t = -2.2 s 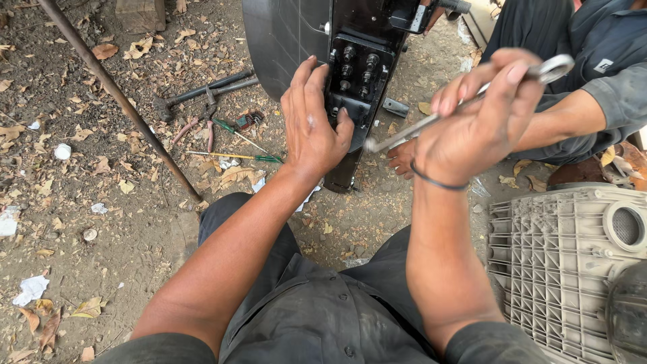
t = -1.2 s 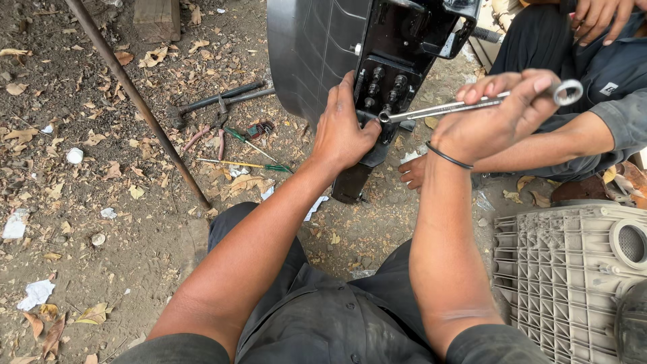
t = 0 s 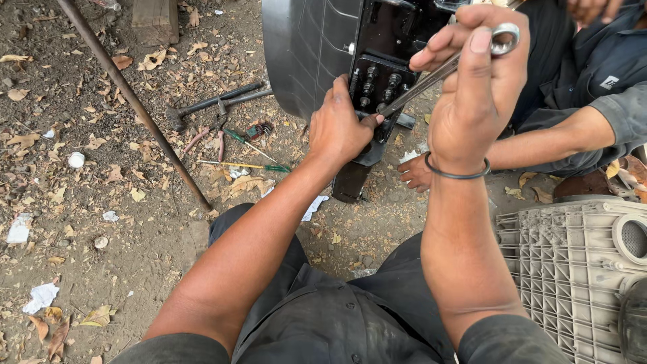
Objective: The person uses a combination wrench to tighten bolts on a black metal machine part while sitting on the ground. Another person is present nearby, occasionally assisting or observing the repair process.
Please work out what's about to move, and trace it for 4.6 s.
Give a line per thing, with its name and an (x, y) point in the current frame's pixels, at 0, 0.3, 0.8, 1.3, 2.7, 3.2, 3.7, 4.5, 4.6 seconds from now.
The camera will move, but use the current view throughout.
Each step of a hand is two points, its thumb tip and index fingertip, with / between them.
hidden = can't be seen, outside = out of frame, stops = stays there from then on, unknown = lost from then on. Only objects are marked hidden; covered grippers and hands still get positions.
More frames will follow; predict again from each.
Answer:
silver offset ring wrench: (445, 69) (392, 47) (328, 45) (315, 53) (354, 56) (337, 63) (317, 69) (435, 75) (430, 70)
left hand: (378, 119)/(341, 76) (377, 117)/(344, 75) (379, 115)/(345, 72) (380, 122)/(350, 82) (369, 111)/(344, 79) (347, 54)/(352, 61) (322, 52)/(333, 70) (445, 85)/(440, 64) (435, 79)/(429, 61)
right hand: (494, 43)/(472, 29) (376, 29)/(380, 10) (297, 17)/(306, 27) (276, 36)/(278, 31) (344, 64)/(358, 30) (399, 109)/(406, 85) (373, 119)/(415, 91) (382, 111)/(408, 90) (382, 112)/(407, 91)

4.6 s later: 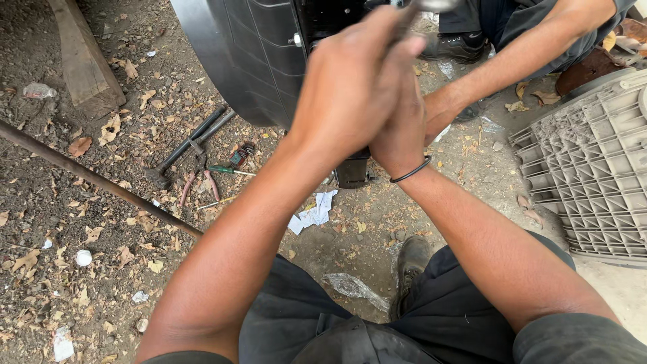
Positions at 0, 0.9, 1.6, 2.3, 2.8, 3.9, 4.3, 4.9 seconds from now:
silver offset ring wrench: (402, 28) (364, 25) (357, 31) (368, 42) (327, 39) (271, 104) (330, 30) (337, 29)
left hand: (413, 37)/(398, 18) (371, 29)/(353, 26) (364, 40)/(351, 22) (378, 47)/(361, 43) (346, 46)/(337, 43) (248, 83)/(265, 86) (340, 32)/(324, 17) (340, 31)/(329, 15)

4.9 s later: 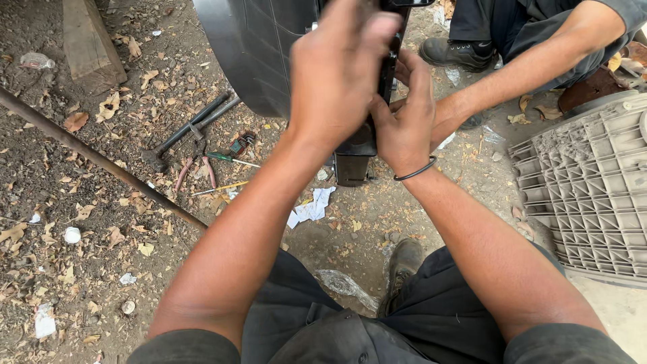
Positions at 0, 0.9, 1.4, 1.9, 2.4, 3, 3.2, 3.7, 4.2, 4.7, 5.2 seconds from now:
silver offset ring wrench: (362, 25) (288, 98) (366, 27) (299, 68) (292, 109) (285, 72) (287, 101) (285, 78) (365, 15) (315, 40) (289, 104)
left hand: (365, 26)/(356, 10) (265, 78)/(283, 83) (374, 18)/(358, 12) (313, 52)/(313, 60) (260, 86)/(279, 93) (284, 48)/(293, 51) (273, 85)/(288, 91) (272, 58)/(287, 66) (373, 23)/(354, 8) (334, 35)/(327, 39) (262, 84)/(281, 92)

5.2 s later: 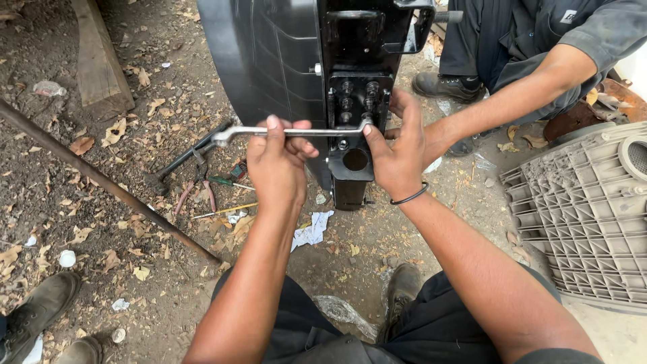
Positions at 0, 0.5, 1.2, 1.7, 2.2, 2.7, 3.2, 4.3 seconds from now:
silver offset ring wrench: (292, 131) (317, 73) (325, 73) (298, 136) (305, 87) (343, 69) (289, 114) (368, 58)
left hand: (268, 114)/(285, 121) (332, 69)/(329, 73) (343, 56)/(335, 67) (266, 117)/(284, 126) (316, 76)/(315, 76) (359, 58)/(345, 69) (287, 95)/(296, 107) (387, 55)/(367, 50)

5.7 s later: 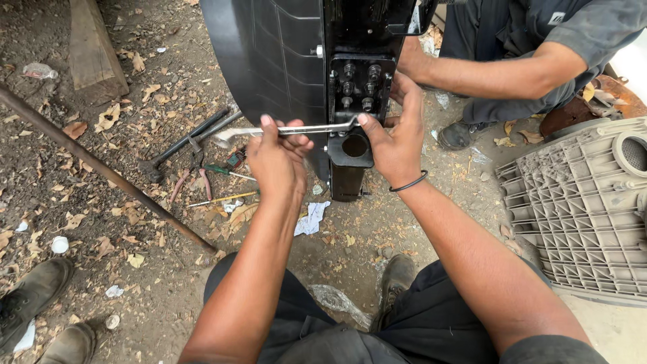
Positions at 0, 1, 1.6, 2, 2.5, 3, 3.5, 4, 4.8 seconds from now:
silver offset ring wrench: (290, 129) (355, 48) (292, 115) (354, 35) (301, 81) (291, 119) (317, 58) (332, 56) (352, 39)
left hand: (260, 110)/(277, 120) (370, 40)/(364, 46) (263, 94)/(283, 105) (369, 34)/(358, 32) (309, 70)/(316, 80) (263, 97)/(283, 107) (320, 54)/(318, 46) (345, 49)/(340, 61) (368, 26)/(352, 36)

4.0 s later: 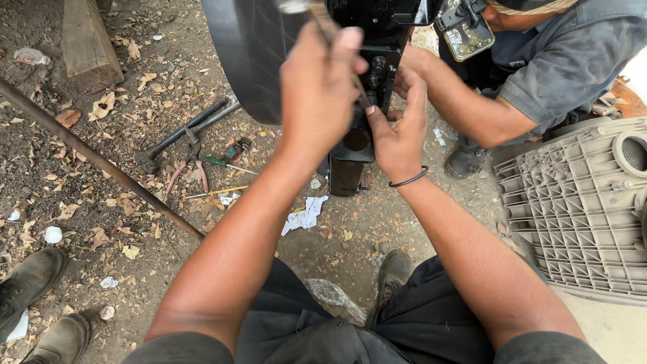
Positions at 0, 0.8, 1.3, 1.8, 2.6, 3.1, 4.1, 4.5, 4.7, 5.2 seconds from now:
silver offset ring wrench: (336, 45) (357, 28) (288, 87) (295, 110) (291, 118) (291, 86) (304, 69) (299, 119) (290, 96) (298, 121)
left hand: (350, 39)/(344, 51) (375, 14)/(358, 25) (284, 65)/(299, 81) (268, 89)/(288, 98) (265, 91)/(283, 102) (277, 56)/(291, 70) (315, 58)/(317, 70) (268, 89)/(286, 101) (288, 77)/(300, 89) (267, 99)/(287, 110)

